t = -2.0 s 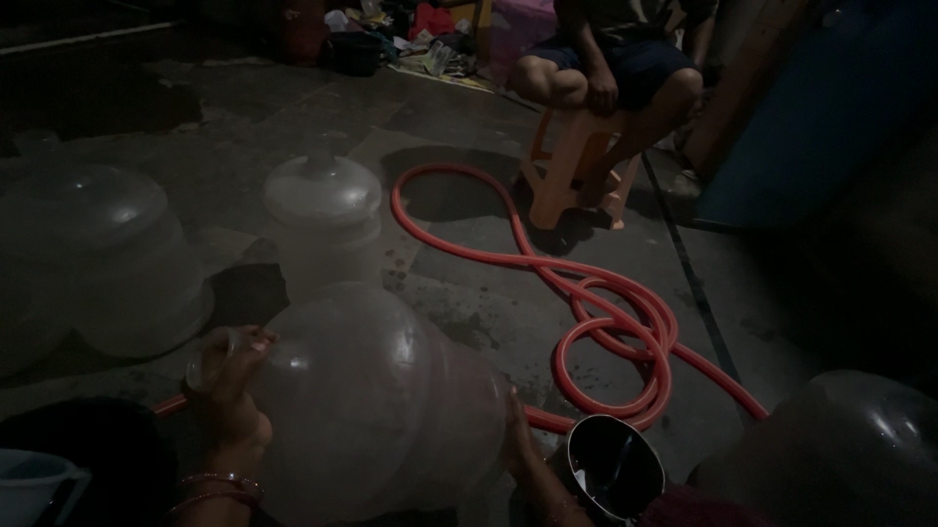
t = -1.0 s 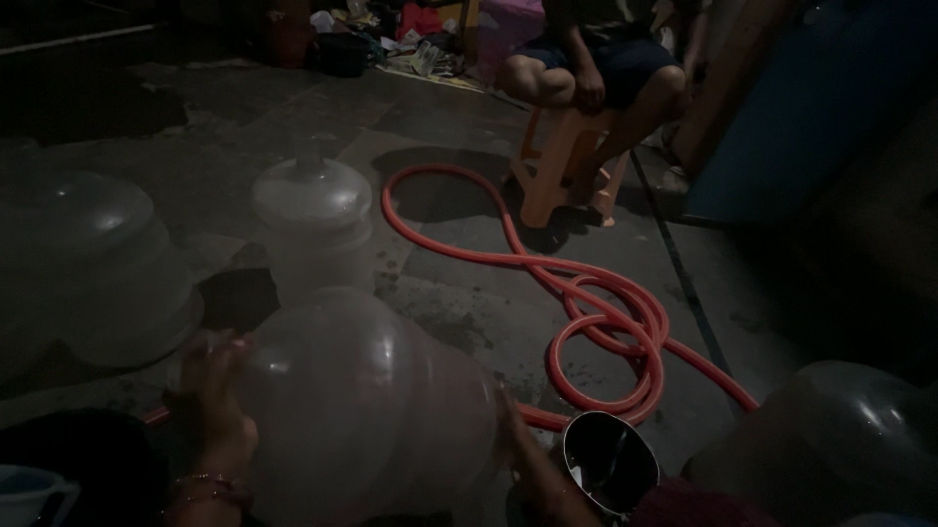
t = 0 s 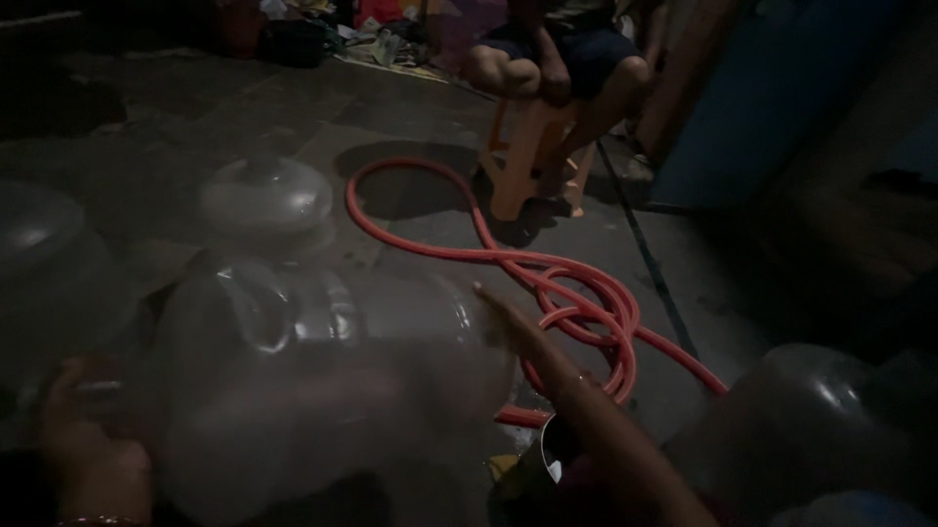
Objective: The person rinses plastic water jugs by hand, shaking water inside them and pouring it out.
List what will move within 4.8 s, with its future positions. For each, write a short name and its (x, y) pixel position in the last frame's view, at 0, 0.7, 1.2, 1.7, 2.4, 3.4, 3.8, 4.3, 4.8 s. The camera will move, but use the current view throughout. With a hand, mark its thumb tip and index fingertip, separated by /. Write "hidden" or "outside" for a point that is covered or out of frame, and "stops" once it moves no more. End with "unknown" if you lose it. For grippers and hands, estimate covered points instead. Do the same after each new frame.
large clear plastic water jug: (315, 384) (354, 381) (389, 396) (383, 248) (388, 388) (411, 370) (416, 370) (410, 373) (407, 375)
left hand: (79, 354)/(85, 344) (119, 345)/(137, 337) (193, 361)/(184, 390) (157, 313)/(158, 325) (191, 379)/(178, 404) (224, 387)/(211, 399) (225, 384)/(220, 397) (219, 383)/(222, 396) (207, 383)/(212, 399)
right hand: (479, 281)/(475, 295) (491, 303)/(491, 312) (507, 298)/(521, 316) (611, 232)/(611, 193) (508, 294)/(529, 313) (517, 280)/(529, 293) (518, 283)/(530, 302) (515, 283)/(525, 308) (512, 285)/(524, 310)

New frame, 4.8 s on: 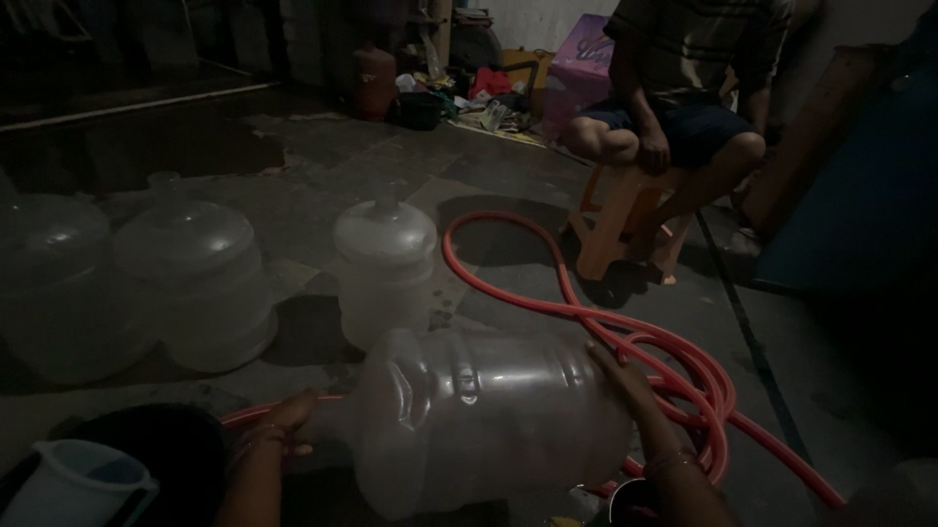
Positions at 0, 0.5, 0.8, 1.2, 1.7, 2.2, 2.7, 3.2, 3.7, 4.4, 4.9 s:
large clear plastic water jug: (481, 417) (470, 414) (479, 296) (472, 323) (473, 360) (481, 396) (477, 406) (476, 409) (492, 279) (478, 410) (492, 280)
left hand: (311, 389)/(311, 405) (307, 382)/(305, 410) (273, 330)/(270, 343) (283, 330)/(280, 339) (311, 343)/(309, 371) (326, 360)/(320, 373) (328, 368)/(307, 391) (325, 372)/(303, 393) (283, 318)/(282, 295) (307, 370)/(295, 383) (244, 312)/(239, 304)
right hand: (594, 347)/(603, 375) (588, 345)/(606, 356) (666, 316)/(635, 309) (652, 314)/(625, 310) (615, 326)/(624, 319) (603, 337)/(614, 350) (595, 343)/(608, 352) (590, 346)/(599, 361) (690, 313)/(663, 284) (594, 332)/(595, 351) (668, 311)/(629, 304)

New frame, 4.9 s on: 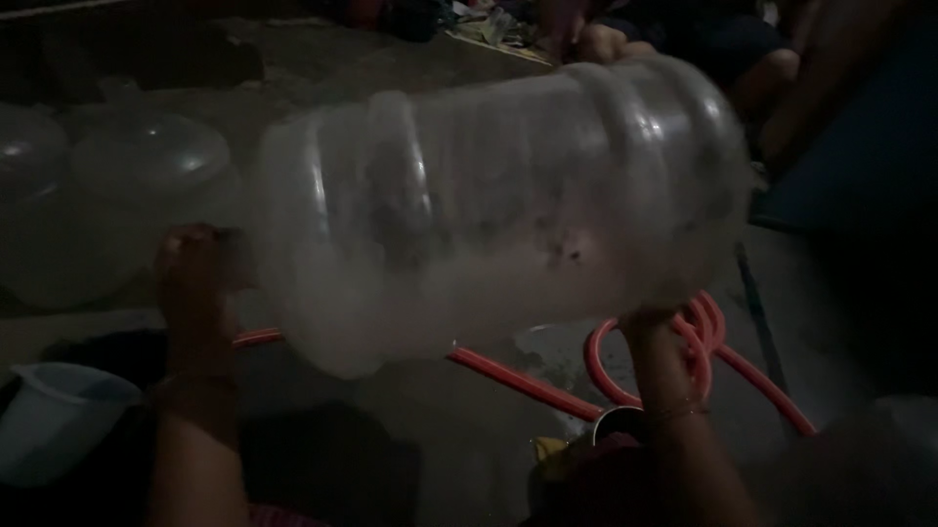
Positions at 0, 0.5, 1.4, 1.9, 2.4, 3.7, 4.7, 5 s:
large clear plastic water jug: (491, 212) (453, 339) (459, 327) (461, 329) (455, 324) (431, 377) (431, 298) (433, 346)
left hand: (222, 242)/(216, 233) (275, 289)/(277, 304) (289, 288)/(277, 309) (292, 289)/(280, 313) (302, 279)/(272, 297) (488, 299)/(496, 308) (298, 252)/(269, 221) (262, 265)/(272, 259)
right hand: (680, 250)/(638, 241) (584, 274)/(601, 279) (586, 273)/(598, 284) (587, 273)/(600, 284) (585, 276)/(599, 285) (475, 341)/(476, 328) (582, 257)/(585, 256) (573, 289)/(578, 293)

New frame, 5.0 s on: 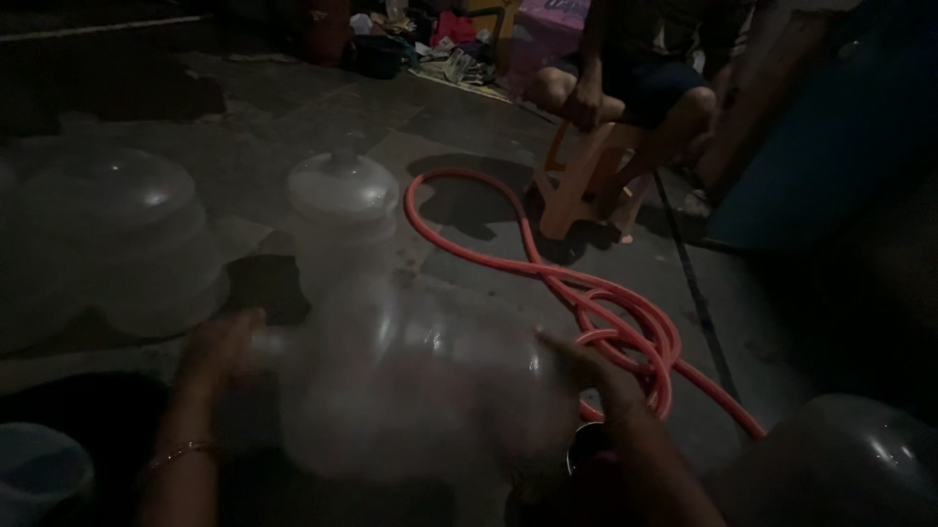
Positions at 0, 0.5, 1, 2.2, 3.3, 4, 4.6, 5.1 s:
large clear plastic water jug: (418, 381) (439, 262) (434, 309) (436, 396) (434, 403) (438, 264) (431, 260) (436, 304)
left hand: (247, 307)/(256, 300) (187, 316)/(201, 309) (216, 317)/(219, 328) (259, 377)/(245, 391) (264, 356)/(244, 372) (180, 308)/(215, 293) (203, 286)/(184, 278) (219, 291)/(227, 311)
right hand: (551, 318)/(556, 321) (569, 291)/(570, 293) (569, 277)/(566, 281) (545, 315)/(553, 339) (542, 325)/(558, 348) (623, 273)/(591, 252) (605, 267)/(578, 256) (566, 290)/(571, 303)

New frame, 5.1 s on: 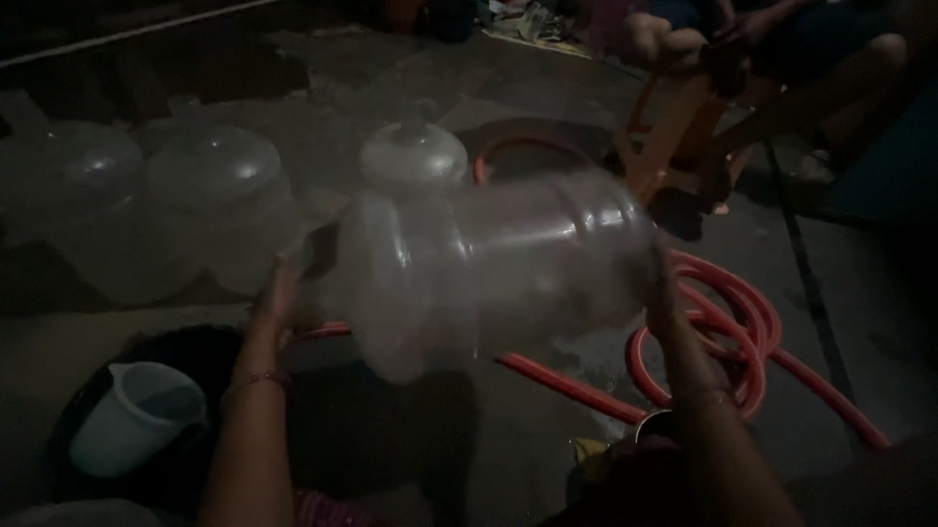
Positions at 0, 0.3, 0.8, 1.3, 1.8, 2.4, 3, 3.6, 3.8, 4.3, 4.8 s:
large clear plastic water jug: (487, 274) (487, 368) (519, 213) (486, 377) (508, 211) (487, 362) (513, 229) (488, 337) (485, 363) (524, 201) (493, 338)
left hand: (282, 254)/(290, 274) (316, 315)/(321, 327) (277, 243)/(295, 255) (318, 340)/(304, 351) (249, 235)/(266, 237) (323, 317)/(307, 329) (300, 263)/(293, 245) (249, 237)/(293, 252) (304, 260)/(305, 287) (272, 257)/(292, 252) (314, 300)/(301, 313)
right hand: (628, 263)/(632, 277) (601, 312)/(607, 334) (659, 260)/(645, 263) (632, 261)/(625, 275) (704, 230)/(668, 211) (610, 289)/(619, 306) (696, 251)/(677, 229) (606, 322)/(610, 330) (613, 314)/(620, 322) (717, 217)/(685, 207) (673, 268)/(653, 287)

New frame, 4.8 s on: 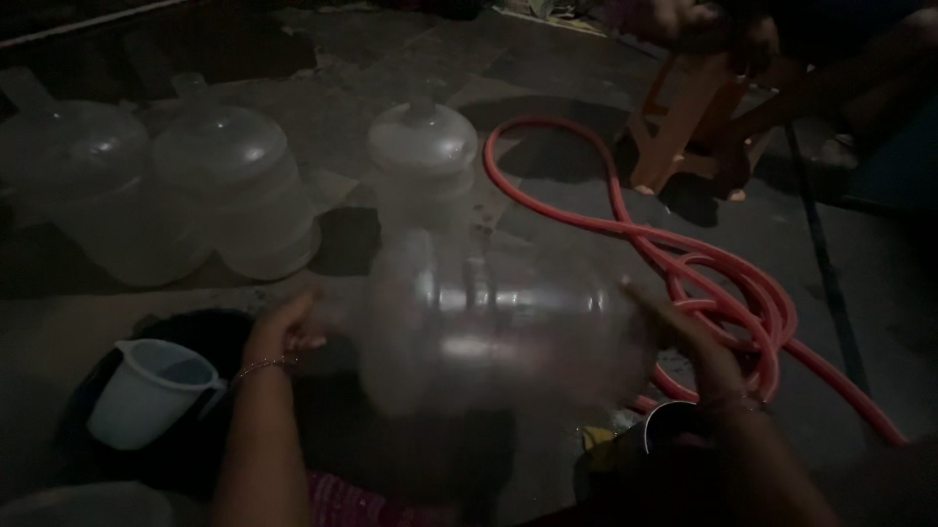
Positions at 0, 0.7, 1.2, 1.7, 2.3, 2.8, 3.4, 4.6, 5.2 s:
large clear plastic water jug: (501, 324) (549, 185) (495, 337) (527, 199) (484, 329) (516, 203) (483, 259) (516, 175) (493, 345)
left hand: (318, 283)/(306, 296) (269, 213)/(282, 219) (324, 289)/(315, 298) (312, 260)/(280, 230) (316, 287)/(300, 284) (261, 226)/(273, 233) (283, 257)/(268, 257) (242, 223)/(253, 210) (315, 289)/(313, 296)
right hand: (690, 254)/(668, 273) (748, 219)/(700, 215) (659, 267)/(645, 282) (733, 230)/(696, 220) (624, 277)/(619, 280) (692, 216)/(655, 210) (657, 250)/(630, 243) (717, 223)/(679, 210) (639, 284)/(636, 296)

